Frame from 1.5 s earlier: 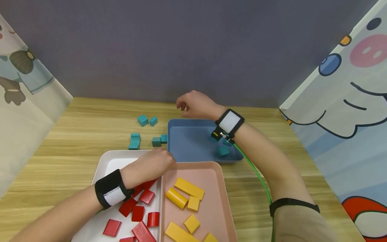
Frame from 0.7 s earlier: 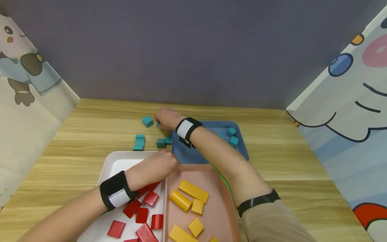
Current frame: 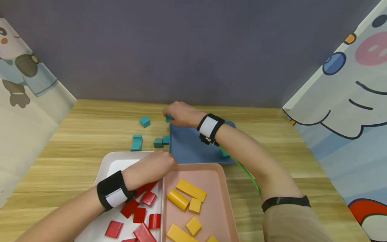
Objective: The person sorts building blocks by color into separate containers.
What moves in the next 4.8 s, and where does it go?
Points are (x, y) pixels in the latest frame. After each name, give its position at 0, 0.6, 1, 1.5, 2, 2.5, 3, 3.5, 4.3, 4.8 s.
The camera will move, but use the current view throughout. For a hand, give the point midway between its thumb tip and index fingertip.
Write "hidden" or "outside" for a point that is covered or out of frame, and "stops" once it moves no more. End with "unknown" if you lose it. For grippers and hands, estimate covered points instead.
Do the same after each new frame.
small teal cube: (169, 118) (207, 139) (213, 147) (214, 149) stops
teal cube: (145, 122) (145, 122) (145, 122) (145, 122) (145, 122) (145, 122) (145, 122) (143, 126) (165, 118) (198, 125)
right hand: (167, 120) (204, 142) (213, 149) (213, 151) (203, 134) (169, 115) (150, 118) (142, 126) (162, 119) (195, 127)

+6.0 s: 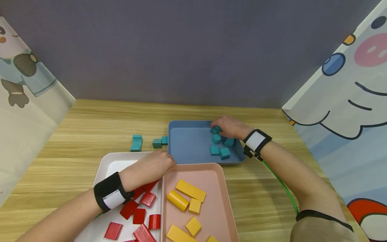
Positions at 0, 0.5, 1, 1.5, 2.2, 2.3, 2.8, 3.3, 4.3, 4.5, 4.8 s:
teal cube: (157, 143) (157, 143) (157, 143) (157, 143) (157, 143) (157, 143) (165, 133) (197, 138) (209, 140) stops
right hand: (216, 131) (210, 122) (171, 126) (153, 147) (156, 144) (156, 142) (166, 136) (197, 141) (203, 137) (189, 131) (160, 124)

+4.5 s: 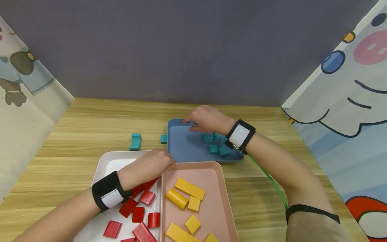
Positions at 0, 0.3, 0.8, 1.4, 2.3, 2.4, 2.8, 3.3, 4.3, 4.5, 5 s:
teal arch block: (135, 142) (135, 142) (135, 142) (146, 135) (197, 132) (200, 137) (200, 149) (206, 151) (214, 150) stops
right hand: (188, 129) (159, 123) (134, 136) (149, 135) (200, 133) (202, 138) (202, 149) (207, 149) (159, 137) (159, 140) (163, 138)

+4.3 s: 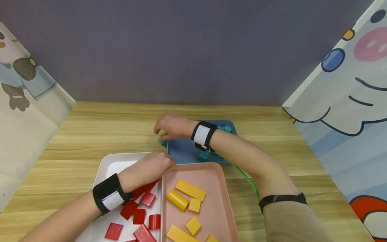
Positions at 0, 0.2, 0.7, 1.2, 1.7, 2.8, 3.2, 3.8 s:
small teal cube: (164, 143) (164, 143) (164, 139) (165, 135) (194, 136) (200, 142) (207, 138) (207, 138)
blue tray: (204, 142) (204, 142) (204, 142) (204, 142) (204, 142) (204, 142) (204, 142) (212, 136)
pink tray: (198, 206) (198, 206) (198, 206) (198, 206) (198, 206) (198, 206) (198, 206) (189, 199)
white tray: (125, 206) (125, 206) (125, 206) (125, 206) (125, 206) (125, 206) (125, 206) (117, 203)
left hand: (173, 173) (173, 172) (173, 172) (171, 170) (173, 172) (174, 173) (174, 172) (174, 158)
right hand: (160, 138) (160, 141) (164, 140) (164, 140) (190, 142) (196, 146) (201, 131) (229, 121)

